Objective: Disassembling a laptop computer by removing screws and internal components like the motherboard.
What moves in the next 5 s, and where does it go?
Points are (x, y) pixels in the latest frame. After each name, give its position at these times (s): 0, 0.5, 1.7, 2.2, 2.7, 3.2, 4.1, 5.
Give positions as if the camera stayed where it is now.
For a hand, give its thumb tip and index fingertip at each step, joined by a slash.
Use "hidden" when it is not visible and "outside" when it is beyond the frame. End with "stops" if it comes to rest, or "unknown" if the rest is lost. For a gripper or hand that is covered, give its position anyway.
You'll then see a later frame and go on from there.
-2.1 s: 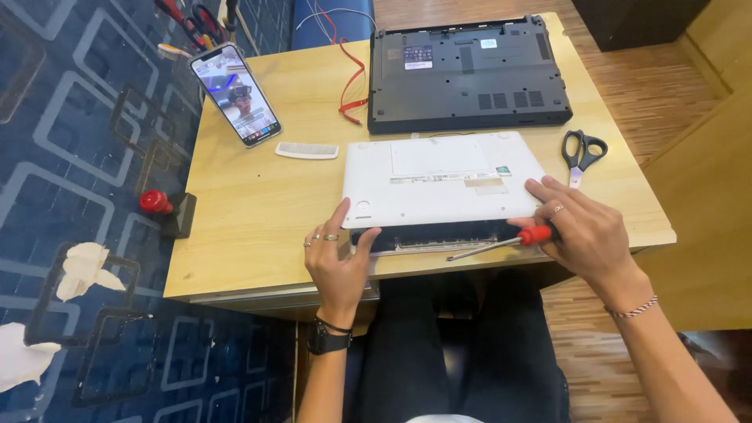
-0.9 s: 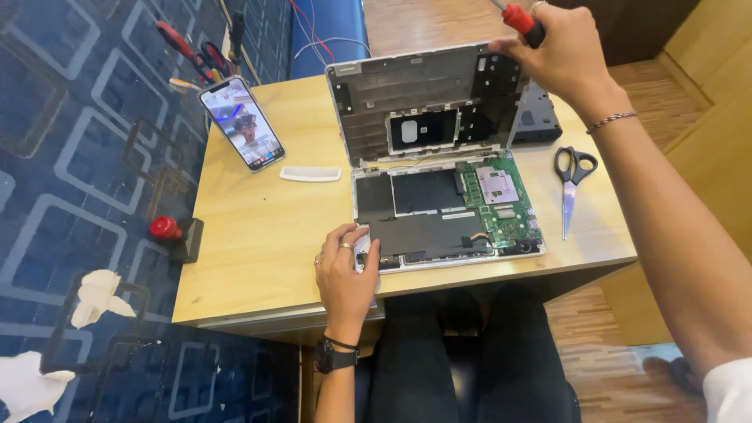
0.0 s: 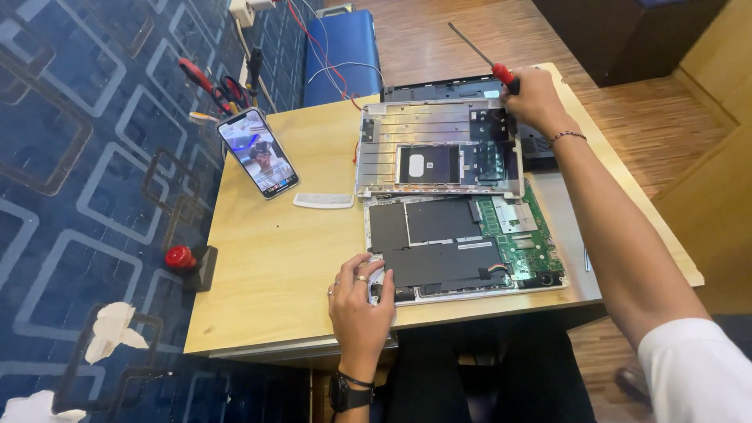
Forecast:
red and black screwdriver: (498, 71) (485, 80) (493, 116) (538, 117) (566, 114) (579, 113) (558, 112) (536, 133)
white laptop bottom cover: (438, 148) (443, 148) (435, 141) (435, 141) (438, 140) (438, 135) stops
left hand: (389, 275)/(384, 265) (389, 274)/(383, 266) (378, 131)/(395, 145) (330, 129)/(343, 133) (418, 191)/(411, 156) (420, 182)/(413, 163) (418, 164)/(415, 152) (391, 146)/(389, 141)
right hand: (507, 96)/(506, 99) (495, 96)/(500, 94) (523, 76)/(523, 77) (571, 79)/(558, 87) (605, 78)/(588, 86) (609, 89)/(586, 103) (595, 81)/(578, 89) (561, 92)/(557, 91)

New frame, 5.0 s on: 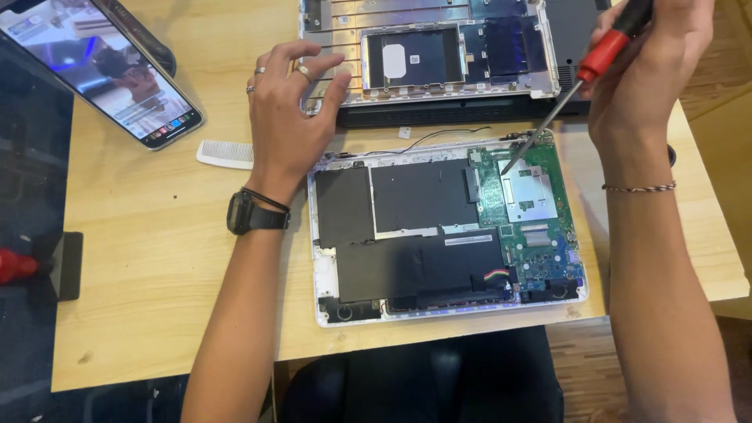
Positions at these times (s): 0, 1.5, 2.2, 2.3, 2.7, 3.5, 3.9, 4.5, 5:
red and black screwdriver: (595, 65) (570, 136) (543, 140) (543, 141) (597, 148) (662, 196) (674, 203) (673, 213) (673, 214)
left hand: (346, 74)/(344, 61) (513, 195)/(519, 184) (500, 192)/(500, 188) (502, 193)/(502, 188) (532, 222)/(537, 215) (502, 289)/(495, 268) (496, 268)/(495, 278) (487, 275)/(483, 280) (487, 275)/(486, 278)
right hand: outside (666, 67)/(629, 17) (605, 80)/(598, 35) (607, 79)/(599, 29) (708, 69)/(666, 37) outside outside outside outside

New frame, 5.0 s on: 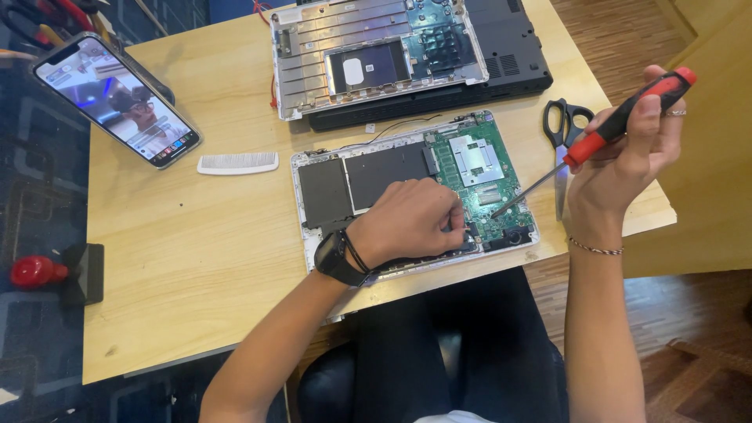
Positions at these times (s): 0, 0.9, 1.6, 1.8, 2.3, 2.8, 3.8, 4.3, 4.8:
red and black screwdriver: (579, 153) (577, 157) (585, 154) (585, 154) (592, 149) (601, 149) (562, 149) (540, 173) (532, 170)
multicolored battery connector cable: (463, 233) hidden (446, 240) (440, 241) (426, 246) (433, 241) (432, 239) (433, 241) hidden
left hand: (451, 232)/(452, 237) (468, 227)/(447, 232) (438, 244)/(436, 240) (426, 254)/(426, 247) (393, 243)/(402, 254) (406, 229)/(459, 230) (431, 244)/(429, 206) (488, 229)/(495, 220) (487, 228)/(483, 225)
right hand: (653, 99)/(643, 88) (648, 102)/(634, 96) (658, 99)/(643, 81) (654, 99)/(644, 86) (664, 95)/(650, 81) (670, 98)/(654, 76) (643, 101)/(615, 75) (616, 122)/(583, 89) (605, 123)/(575, 89)

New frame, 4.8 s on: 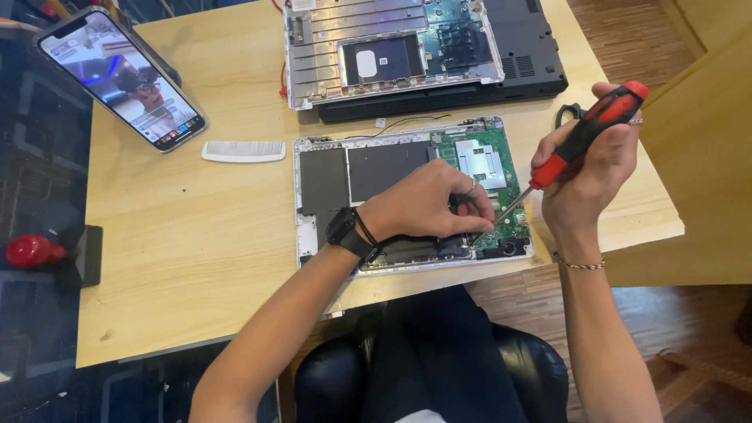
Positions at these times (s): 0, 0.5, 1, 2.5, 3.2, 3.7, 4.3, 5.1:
red and black screwdriver: (544, 175) (544, 176) (512, 207) (515, 225) (514, 239) (515, 228) (520, 247) (516, 247)
left hand: (494, 231)/(490, 228) (494, 231)/(490, 228) (485, 247)/(491, 244) (501, 251)/(504, 251) (501, 262)/(488, 253) (499, 252)/(496, 249) (495, 264)/(503, 251) (500, 268)/(496, 255)
right hand: (624, 131)/(593, 95) (622, 130)/(590, 95) (515, 201)/(541, 161) (543, 240)/(510, 200) (501, 285)/(554, 222) (506, 265)/(538, 190) (545, 248)/(527, 213) (547, 254)/(510, 194)

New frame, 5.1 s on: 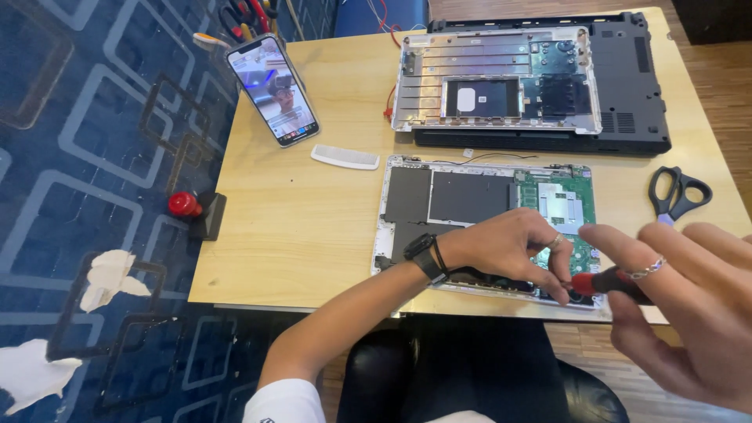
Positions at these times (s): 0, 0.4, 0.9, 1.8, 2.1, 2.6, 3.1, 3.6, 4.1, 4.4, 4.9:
red and black screwdriver: (586, 283) (594, 288) (592, 284) (590, 275) (583, 275) (580, 275) (588, 280) (582, 279) (576, 272) (576, 269) (590, 245)
left hand: (566, 301)/(563, 290) (569, 297)/(571, 291) (566, 286)/(585, 285) (566, 294)/(567, 288) (562, 299)/(567, 279) (565, 300)/(562, 285) (565, 289)/(567, 288) (565, 305)/(565, 286) (562, 297)/(556, 280) (562, 295)/(557, 279) (565, 284)/(557, 270)
right hand: (617, 296)/(589, 234) (593, 299)/(623, 259) (630, 278)/(593, 225) (587, 283)/(599, 223) (618, 284)/(605, 249) (602, 285)/(585, 239) (573, 298)/(614, 257) (566, 298)/(601, 255) (600, 273)/(595, 244) (605, 270)/(599, 241) (616, 231)/(639, 188)

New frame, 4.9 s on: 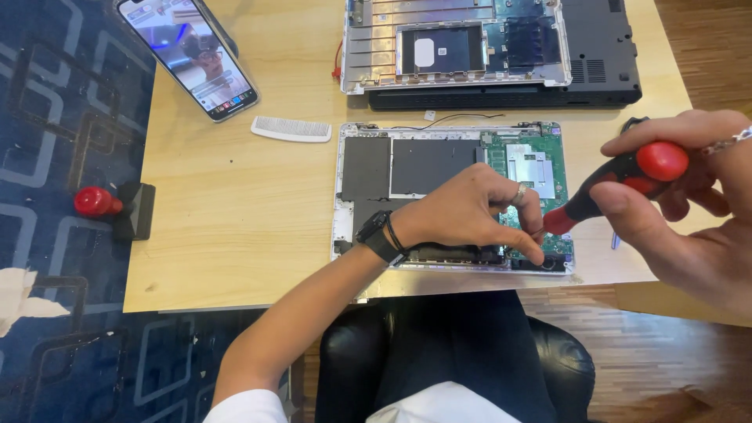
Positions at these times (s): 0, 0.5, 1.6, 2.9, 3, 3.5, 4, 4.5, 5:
red and black screwdriver: (569, 214) (610, 63) (584, 46) (589, 50) (591, 48) (594, 88) (601, 88) (574, 100) (562, 105)
tiny dark screw: hidden (464, 121) hidden (305, 164) stops
left hand: (542, 259)/(533, 243) (490, 145)/(497, 113) (379, 99)/(370, 137) (299, 168)/(304, 165) (300, 168)/(303, 163) (473, 119)/(479, 108) (509, 157)/(510, 150) (509, 168)/(508, 163) (504, 181)/(502, 172)
right hand: (597, 197)/(622, 144) (737, 24)/(699, 69) (692, 13)/(663, 14) (697, 13)/(656, 46) (701, 13)/(658, 38) (736, 16)/(695, 19) (742, 17)/(698, 13) (665, 51)/outside (637, 53)/(652, 6)

